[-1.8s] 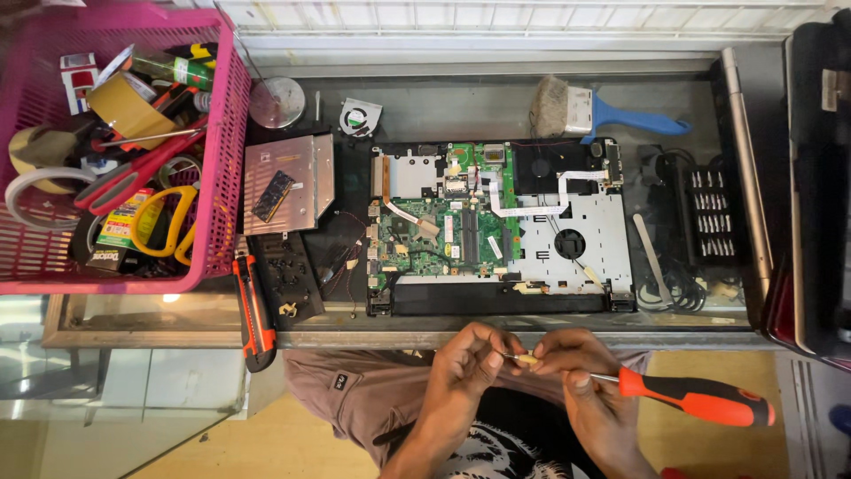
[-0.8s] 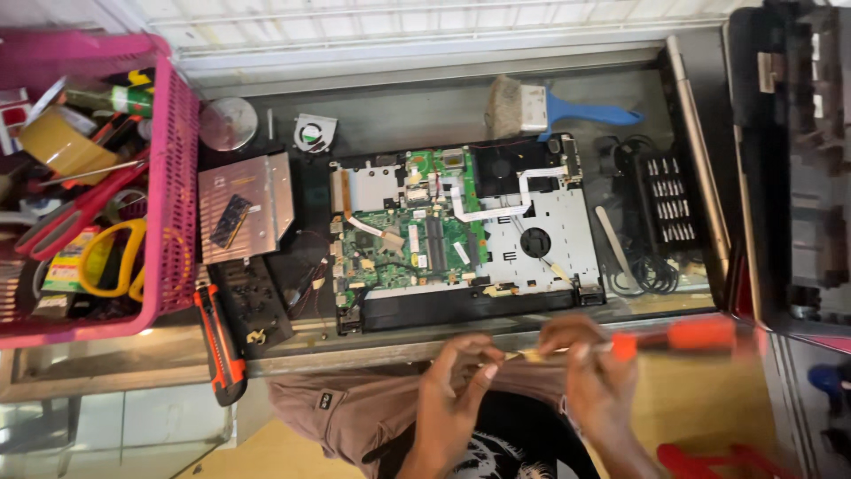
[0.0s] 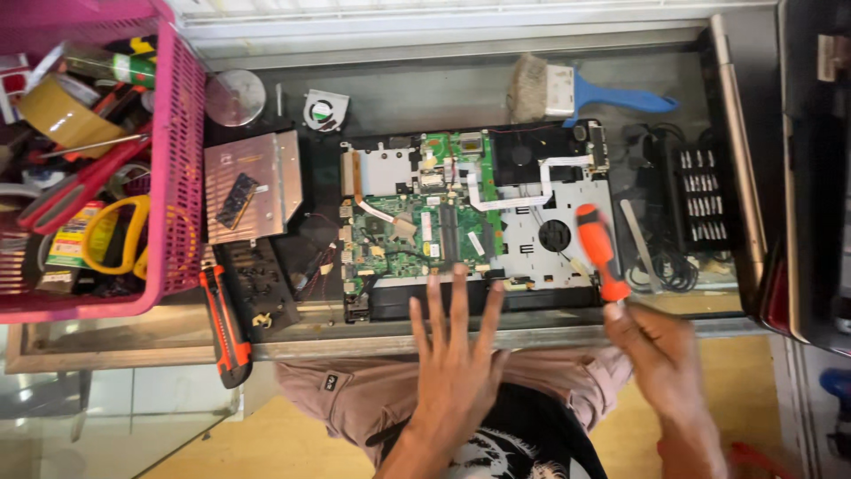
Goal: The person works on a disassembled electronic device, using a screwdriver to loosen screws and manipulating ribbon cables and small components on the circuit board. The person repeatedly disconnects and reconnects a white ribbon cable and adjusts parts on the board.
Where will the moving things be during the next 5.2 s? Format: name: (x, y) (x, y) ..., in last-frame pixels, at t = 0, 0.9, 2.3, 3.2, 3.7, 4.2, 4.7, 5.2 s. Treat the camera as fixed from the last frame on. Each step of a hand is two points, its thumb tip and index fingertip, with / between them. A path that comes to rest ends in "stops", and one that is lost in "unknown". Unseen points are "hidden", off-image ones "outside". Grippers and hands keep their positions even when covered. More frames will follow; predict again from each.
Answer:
orange and black screwdriver: (604, 263) (674, 260) (677, 250) (679, 244) (678, 240) (677, 243) stops
left hand: (515, 349)/(496, 282) (327, 334)/(316, 315) (291, 302)/(285, 295) (319, 302)/(326, 296) (333, 301)/(336, 286) (346, 303)/(350, 292) (351, 301)/(351, 286) (364, 300)/(367, 287)
right hand: (610, 312)/(632, 355) (660, 285)/(657, 322) (655, 266)/(629, 309) (650, 269)/(636, 317) stops

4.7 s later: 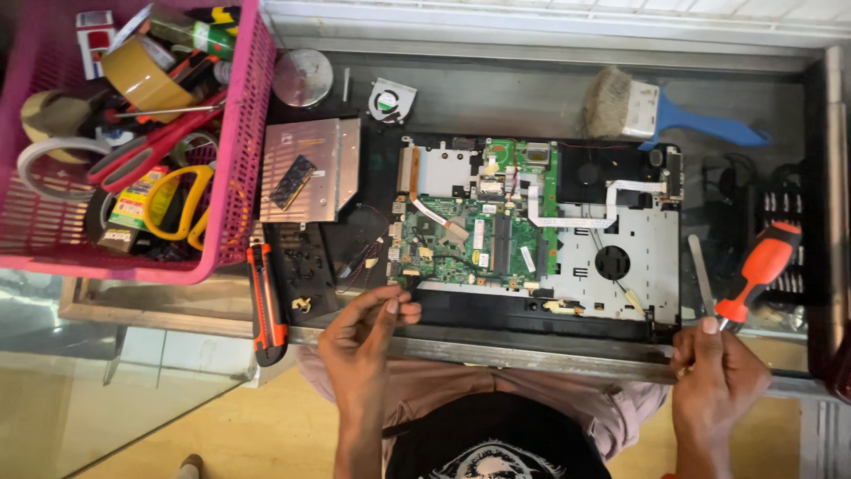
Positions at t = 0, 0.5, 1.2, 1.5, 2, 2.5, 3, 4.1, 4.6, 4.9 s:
orange and black screwdriver: (747, 291) (742, 293) (746, 295) (745, 294) (739, 294) (751, 295) (712, 273) (714, 269) (721, 271) (721, 271)
left hand: (395, 303)/(397, 287) (409, 303)/(413, 290) (309, 285)/(314, 265) (333, 268)/(340, 251) (530, 206)/(538, 175) (522, 193)/(530, 184) (515, 198)/(539, 170) (525, 201)/(531, 183) (523, 200)/(533, 184) (516, 204)/(532, 181)
right hand: (711, 318)/(681, 356) (709, 316)/(685, 363) (710, 318)/(680, 363) (710, 317)/(682, 362) (708, 322)/(676, 359) (725, 333)/(700, 371) (701, 310)/(705, 354) (694, 305)/(693, 337) (700, 307)/(703, 320) (713, 299)/(736, 296)

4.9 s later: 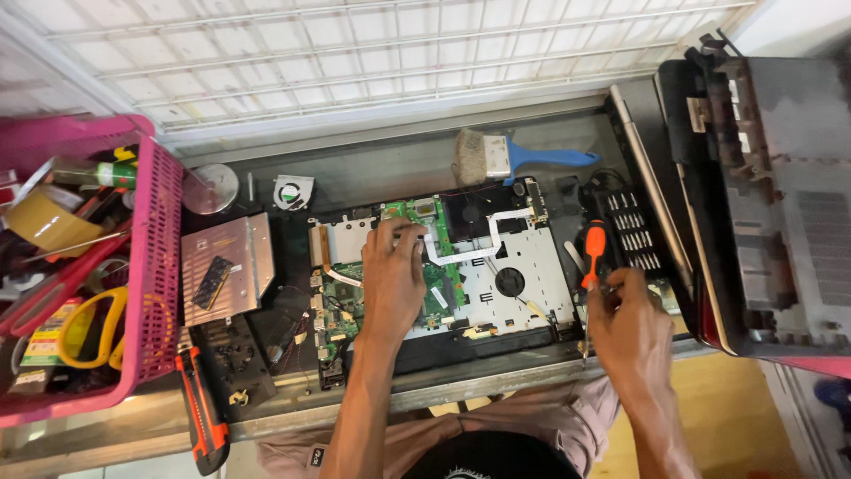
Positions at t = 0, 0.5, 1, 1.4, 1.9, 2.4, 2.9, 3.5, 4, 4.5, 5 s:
orange and black screwdriver: (592, 267) (607, 260) (647, 273) (652, 280) (604, 296) (628, 257) (607, 207) (607, 111) (608, 135) (603, 139) (574, 173)
left hand: (417, 253)/(424, 231) (419, 248)/(426, 236) (442, 270)/(457, 248) (514, 339)/(519, 343) (508, 343)/(520, 332) (464, 297)/(446, 260) (471, 300)/(456, 261) (471, 301)/(465, 270) (466, 300)/(468, 270) stops
right hand: (593, 292)/(609, 284) (591, 268)/(619, 221) (637, 273)/(715, 232) (646, 275)/(737, 250) (596, 297)/(674, 265) (626, 255)/(711, 221) (600, 201)/(683, 161) (606, 103)/(677, 57) (595, 136)/(642, 91) (592, 145)/(632, 93) (541, 160)/(596, 181)

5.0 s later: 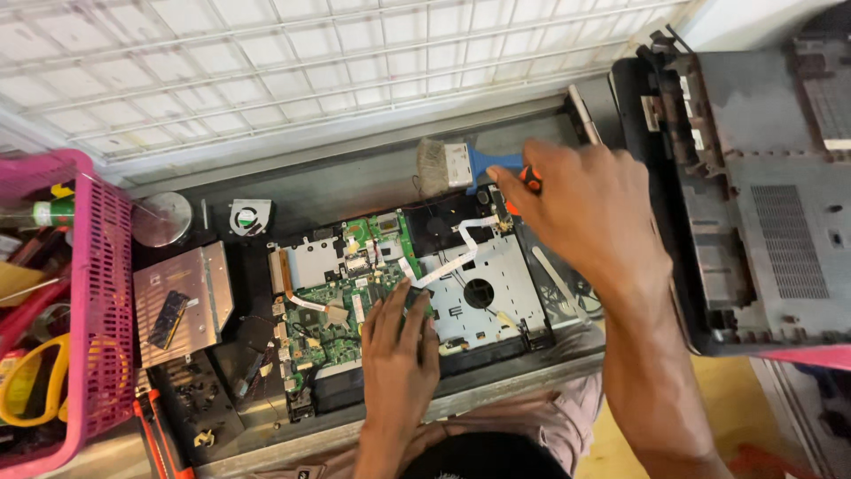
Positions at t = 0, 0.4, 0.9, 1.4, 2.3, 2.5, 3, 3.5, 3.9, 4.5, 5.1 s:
orange and black screwdriver: (524, 186) (528, 199) (532, 180) (535, 166) (396, 311) (381, 332) (403, 336) (408, 331) stops
white ribbon cable with small circuit board: (472, 251) (472, 251) (472, 251) (472, 251) (470, 254) (474, 257) (462, 240) (454, 229) (454, 228) (454, 215) (451, 221)
left hand: (427, 321)/(428, 293) (439, 279)/(449, 256) (529, 210)/(522, 183) (525, 202)/(525, 200) (383, 352)/(399, 358) (375, 368)/(390, 368) (386, 374)/(400, 370) (389, 371)/(403, 365) stops
right hand: (490, 175)/(546, 193) (549, 174)/(556, 203) (503, 199)/(509, 144) (512, 184)/(527, 137) (493, 220)/(492, 185) (498, 217)/(498, 189) (515, 225)/(513, 212) (511, 228)/(509, 212) (506, 230)/(509, 216) (501, 223)/(502, 216) (511, 250)/(513, 222)

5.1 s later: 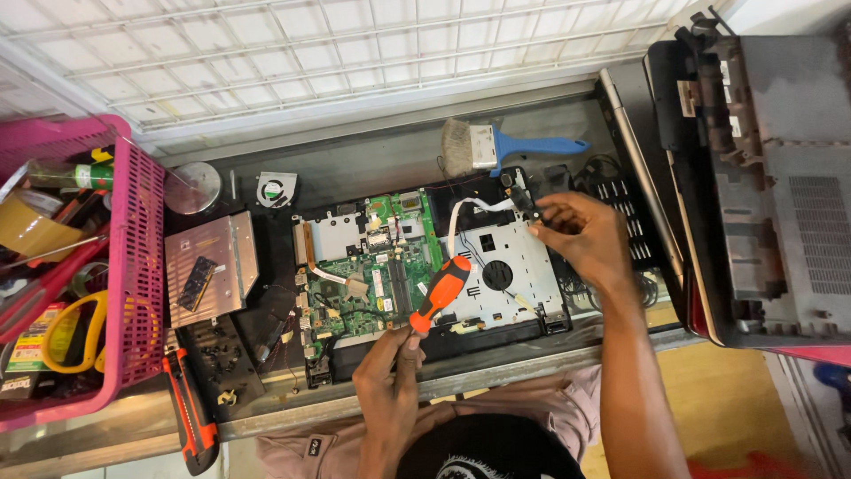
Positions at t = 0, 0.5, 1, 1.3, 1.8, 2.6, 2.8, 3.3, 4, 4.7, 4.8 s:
orange and black screwdriver: (433, 303) (438, 303) (440, 306) (441, 306) (445, 304) (446, 304) (449, 304) (438, 309) (344, 288) (283, 298) (284, 297)
white ribbon cable with small circuit board: (475, 201) (481, 140) (476, 149) stops
left hand: (413, 341)/(424, 335) (417, 340)/(427, 333) (417, 343)/(427, 331) (417, 343)/(427, 331) (419, 341)/(429, 329) (423, 341)/(430, 330) (423, 339)/(429, 328) (417, 347)/(427, 341) (343, 352)/(342, 343) (289, 351)/(287, 342) (291, 350)/(286, 344)
right hand: (534, 234)/(537, 205) (560, 195)/(564, 190) (551, 195)/(558, 194) (532, 219)/(535, 210) (534, 211)/(533, 203) (522, 205)/(525, 187) (524, 203)/(525, 192) (518, 201)/(524, 188) (516, 200)/(522, 167) stops

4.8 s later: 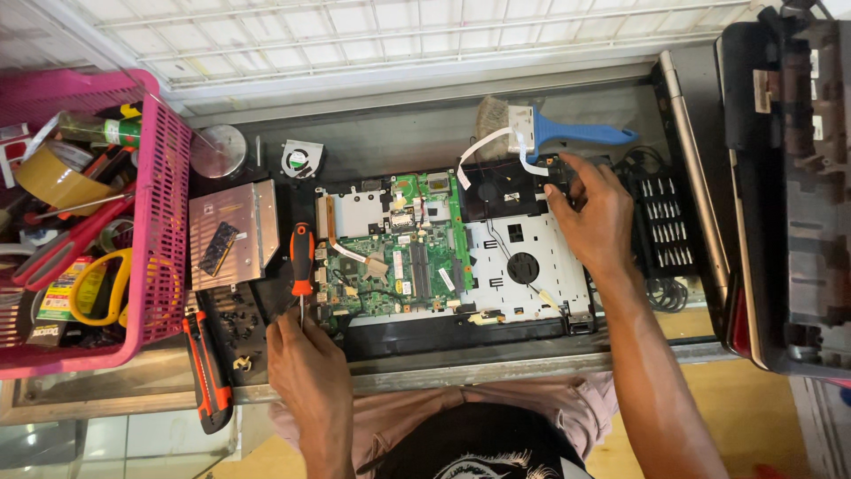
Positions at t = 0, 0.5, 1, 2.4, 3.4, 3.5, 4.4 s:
white ribbon cable with small circuit board: (513, 130) (514, 130) (518, 134) (495, 150) (517, 146) (527, 150) (517, 199)
left hand: (306, 324)/(302, 318) (343, 301)/(332, 269) (481, 164)/(473, 147) (445, 183)/(445, 173) (485, 186)/(489, 192) (487, 207)/(493, 211) (438, 218)/(454, 201)
right hand: (551, 190)/(564, 155) (550, 188)/(564, 153) (547, 189)/(563, 157) (547, 188)/(562, 157) (570, 179)/(586, 147) (572, 178)/(592, 143) (568, 182)/(584, 167)

